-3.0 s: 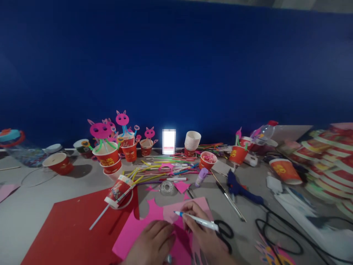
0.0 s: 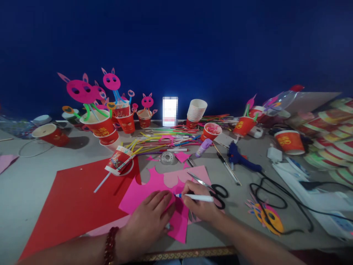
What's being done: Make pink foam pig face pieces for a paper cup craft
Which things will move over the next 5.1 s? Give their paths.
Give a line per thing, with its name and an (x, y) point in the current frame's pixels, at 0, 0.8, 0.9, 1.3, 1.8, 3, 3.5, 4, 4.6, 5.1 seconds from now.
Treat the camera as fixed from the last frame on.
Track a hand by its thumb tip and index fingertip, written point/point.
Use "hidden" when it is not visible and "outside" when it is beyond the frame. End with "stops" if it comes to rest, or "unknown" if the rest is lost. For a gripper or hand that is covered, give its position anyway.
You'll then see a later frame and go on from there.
white marker with blue tip: (196, 197) (197, 195) (197, 195) (196, 195) (201, 193) (204, 194) stops
right hand: (184, 195)/(185, 200) (186, 191)/(187, 197) (186, 191)/(187, 197) (185, 191)/(185, 197) (188, 188)/(189, 194) (191, 190)/(193, 196) (190, 190)/(193, 196) (190, 190)/(192, 196) (191, 192)/(193, 198) (192, 192)/(195, 199)

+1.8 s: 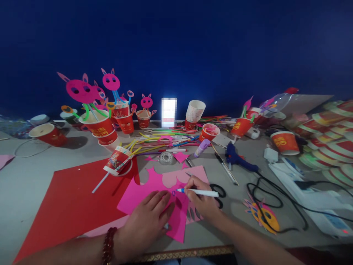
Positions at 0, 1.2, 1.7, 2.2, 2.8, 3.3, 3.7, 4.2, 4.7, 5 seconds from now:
right hand: (187, 188)/(188, 193) (189, 189)/(192, 196) (188, 189)/(191, 196) (188, 190)/(190, 196) (189, 191)/(191, 198) (190, 192)/(193, 198) (191, 190)/(194, 197) (191, 189)/(192, 195) stops

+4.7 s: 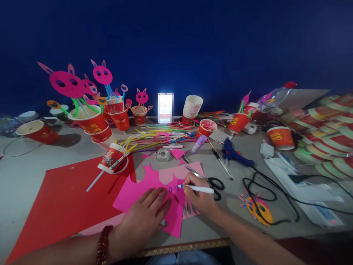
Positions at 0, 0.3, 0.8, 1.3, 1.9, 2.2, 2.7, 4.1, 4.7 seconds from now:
white marker with blue tip: (197, 188) (197, 189) (201, 187) (192, 193) (192, 193) (191, 192) (191, 192) (192, 193) (198, 188)
right hand: (185, 185)/(187, 191) (185, 185)/(186, 192) (188, 185)/(190, 190) (180, 190)/(181, 193) (179, 192)/(181, 195) (179, 191)/(180, 195) (179, 189)/(180, 194) (180, 192)/(181, 195) (187, 185)/(188, 191)

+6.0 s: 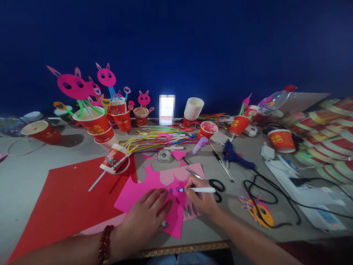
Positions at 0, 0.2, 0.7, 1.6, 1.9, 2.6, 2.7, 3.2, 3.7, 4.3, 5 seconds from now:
white marker with blue tip: (199, 190) (199, 189) (198, 190) (201, 187) (204, 186) (207, 205) (206, 207) (212, 223) (208, 198) (175, 164) (170, 165)
marker cap: (163, 224) (163, 224) (164, 224) (164, 221) (164, 218) (173, 207) (175, 208) (184, 229) (186, 203) (170, 182) (158, 167)
black gel pen: (223, 166) (223, 166) (223, 166) (223, 166) (223, 166) (223, 166) (223, 166) (223, 166) (223, 166) (218, 160) (218, 195)
left hand: (168, 225)/(172, 201) (167, 225)/(172, 202) (167, 225)/(172, 201) (168, 221)/(172, 201) (166, 218)/(172, 202) (179, 217)/(180, 215) (181, 220)/(178, 218) outside/(180, 248) (194, 209)/(179, 214) (166, 163)/(161, 162) (171, 222)/(173, 206)
right hand: (188, 188)/(190, 193) (188, 186)/(189, 192) (187, 187)/(189, 192) (187, 182)/(188, 185) (189, 182)/(191, 186) (201, 217)/(202, 227) (198, 221)/(200, 233) (203, 234)/(208, 252) (189, 198)/(171, 196) (221, 165)/(220, 162) (209, 195)/(212, 197)

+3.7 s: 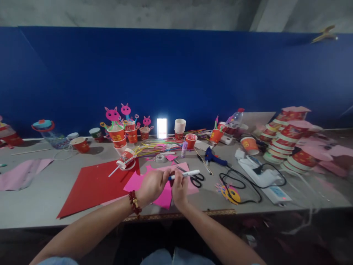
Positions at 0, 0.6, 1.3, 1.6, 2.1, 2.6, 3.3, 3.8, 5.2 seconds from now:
white marker with blue tip: (185, 174) (169, 163) (165, 164) stops
marker cap: (172, 177) (163, 171) (156, 165) stops
black gel pen: (205, 164) (200, 159) (192, 172) (179, 175) (186, 177) (182, 179) stops
left hand: (171, 168)/(167, 183) (161, 160)/(157, 161) (163, 197)/(165, 188) (163, 202)/(164, 188) stops
right hand: (171, 169)/(162, 173) (201, 161)/(200, 160) (184, 169)/(187, 173) (169, 173)/(167, 173) (175, 175)/(175, 178) stops

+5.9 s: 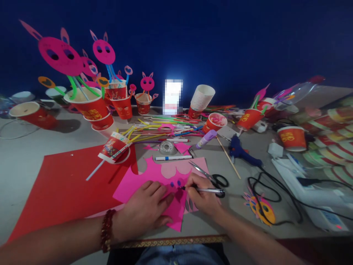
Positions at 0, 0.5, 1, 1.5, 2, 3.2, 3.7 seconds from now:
black gel pen: (203, 190) (203, 189) (205, 189) (199, 182) (198, 181) (193, 181) (194, 180)
right hand: (190, 187)/(191, 193) (190, 187)/(191, 193) (192, 185)/(193, 192) (187, 177)/(186, 176) (184, 181)/(183, 181) (181, 181)/(183, 186) (181, 180)/(182, 185)

